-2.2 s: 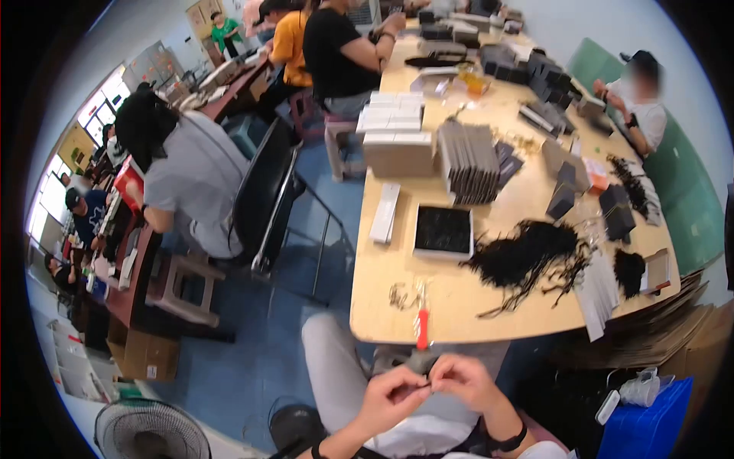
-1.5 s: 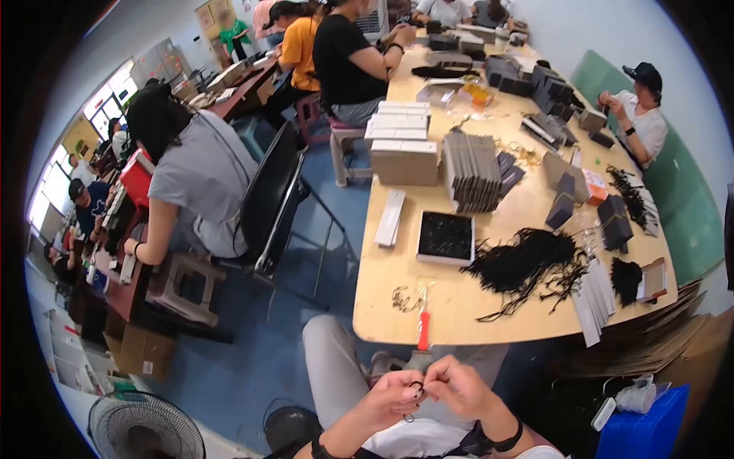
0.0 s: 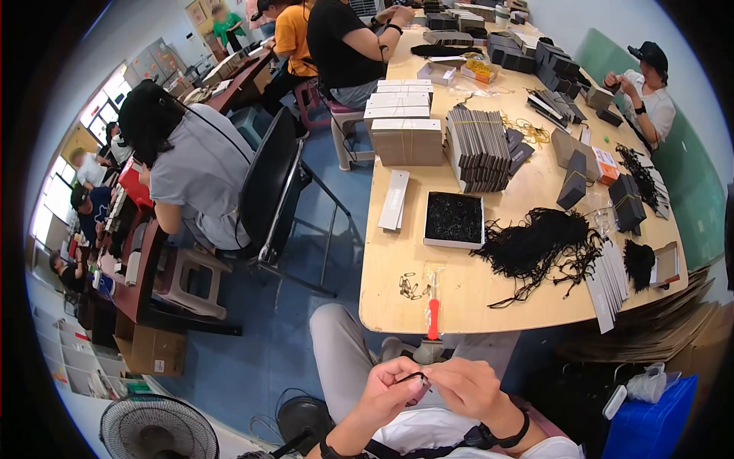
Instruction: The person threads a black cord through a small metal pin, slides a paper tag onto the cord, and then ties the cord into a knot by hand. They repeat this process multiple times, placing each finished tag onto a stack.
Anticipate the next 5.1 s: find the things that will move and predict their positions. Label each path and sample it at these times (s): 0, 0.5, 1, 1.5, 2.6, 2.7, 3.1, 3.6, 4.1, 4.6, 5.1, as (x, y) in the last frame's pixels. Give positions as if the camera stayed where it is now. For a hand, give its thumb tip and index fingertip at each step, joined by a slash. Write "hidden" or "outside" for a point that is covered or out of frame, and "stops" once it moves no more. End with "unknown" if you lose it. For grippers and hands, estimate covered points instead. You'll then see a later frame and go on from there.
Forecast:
black cord with pin: (417, 376) (415, 376) (422, 359) (419, 364) (427, 369) (426, 368) (432, 376) (442, 383) (467, 358) (437, 369) (437, 367)
left hand: (417, 385)/(420, 377) (421, 380)/(420, 370) (411, 359)/(408, 355) (412, 363)/(417, 364) (419, 373)/(419, 369) (419, 371)/(423, 370) (421, 372)/(407, 368) (424, 381)/(418, 375) (423, 369)/(424, 364) (423, 355)/(429, 344) (421, 354)/(428, 347)
right hand: (431, 378)/(430, 371) (434, 374)/(431, 367) (428, 359)/(434, 354) (431, 364)/(430, 358) (439, 371)/(434, 361) (431, 376)/(427, 360) (436, 380)/(434, 370) (456, 389)/(457, 384) (494, 355)/(498, 356) (452, 383)/(447, 380) (451, 377)/(448, 377)

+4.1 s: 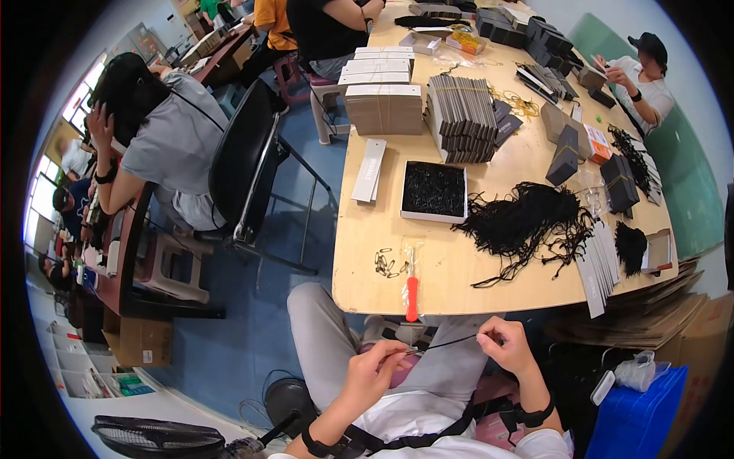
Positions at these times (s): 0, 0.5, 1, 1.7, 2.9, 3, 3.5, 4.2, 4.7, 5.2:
black cord with pin: (450, 342) (417, 352) (417, 349) (416, 353) (428, 375) (431, 375) (434, 375) (437, 386) (434, 379) (418, 372)
grey paper tag: (420, 342) (425, 343) (427, 340) (427, 346) (436, 352) (439, 348) (441, 350) (439, 359) (440, 356) (418, 388)
left hand: (402, 354)/(403, 348) (401, 338)/(407, 327) (399, 337)/(407, 330) (406, 358)/(402, 351) (424, 391)/(424, 385) (427, 394)/(429, 384) (427, 381)/(428, 375) (429, 389)/(432, 382) (420, 382)/(422, 377) (399, 363)/(406, 362)
right hand: (479, 339)/(482, 339) (435, 365)/(430, 362) (434, 360)/(430, 359) (428, 360)/(425, 360) (435, 384)/(435, 379) (433, 379)/(434, 374) (435, 375)/(440, 373) (434, 388)/(444, 384) (442, 383)/(444, 376) (424, 390)/(424, 370)

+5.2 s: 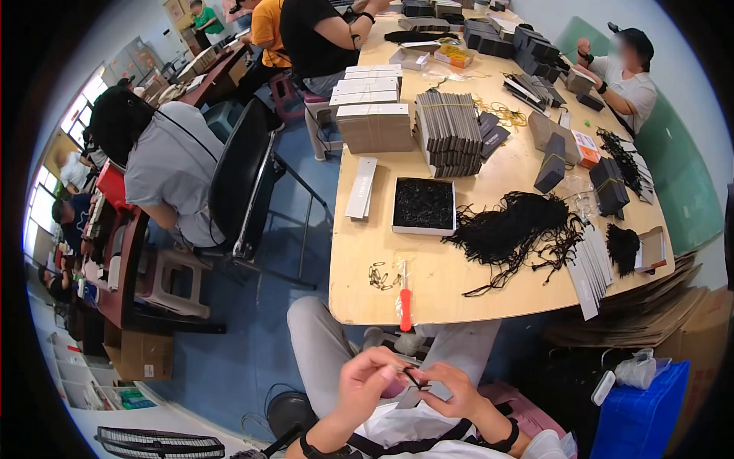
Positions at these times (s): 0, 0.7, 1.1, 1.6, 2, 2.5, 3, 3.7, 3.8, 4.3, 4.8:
black cord with pin: (413, 379) (393, 346) (446, 318) (570, 253) hidden hidden hidden hidden hidden hidden hidden
grey paper tag: (413, 394) (437, 378) (514, 335) (583, 292) stops
black cord: hidden hidden hidden (499, 291) (492, 293) (465, 294) (456, 293) (458, 302) (461, 300) (458, 301) (451, 316)
small metal pin: hidden hidden hidden hidden hidden hidden hidden (409, 318) (410, 317) (408, 321) (409, 338)
left hand: (392, 369)/(399, 368) (351, 333)/(357, 334) (423, 326)/(428, 327) (477, 329)/(483, 318) (358, 276)/(360, 262) (380, 263)/(374, 262) (381, 265)/(373, 264) (402, 317)/(401, 309) (405, 318)/(401, 310) (406, 325)/(400, 315) (406, 343)/(409, 342)
right hand: (420, 395)/(419, 376) (429, 402)/(437, 355) (529, 348)/(529, 342) (584, 307)/(594, 304) (504, 291)/(510, 283) (462, 300)/(470, 296) (450, 298)/(454, 296) (427, 322)/(429, 313) (424, 325)/(426, 314) (417, 322)/(420, 312) (413, 342)/(420, 339)

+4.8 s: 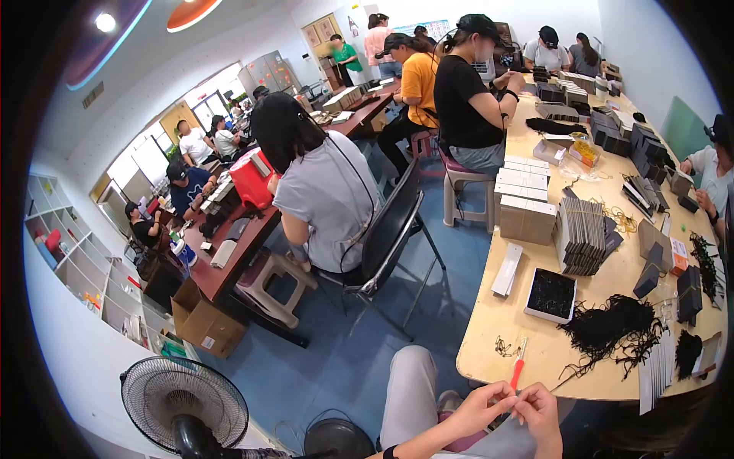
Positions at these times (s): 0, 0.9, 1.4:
black cord: (557, 382) (544, 387) (538, 393)
left hand: (513, 400)/(513, 400) (499, 393)/(500, 391) (521, 419)/(524, 414)
right hand: (517, 401)/(523, 399) (588, 373)/(581, 372) (534, 388)/(545, 383)

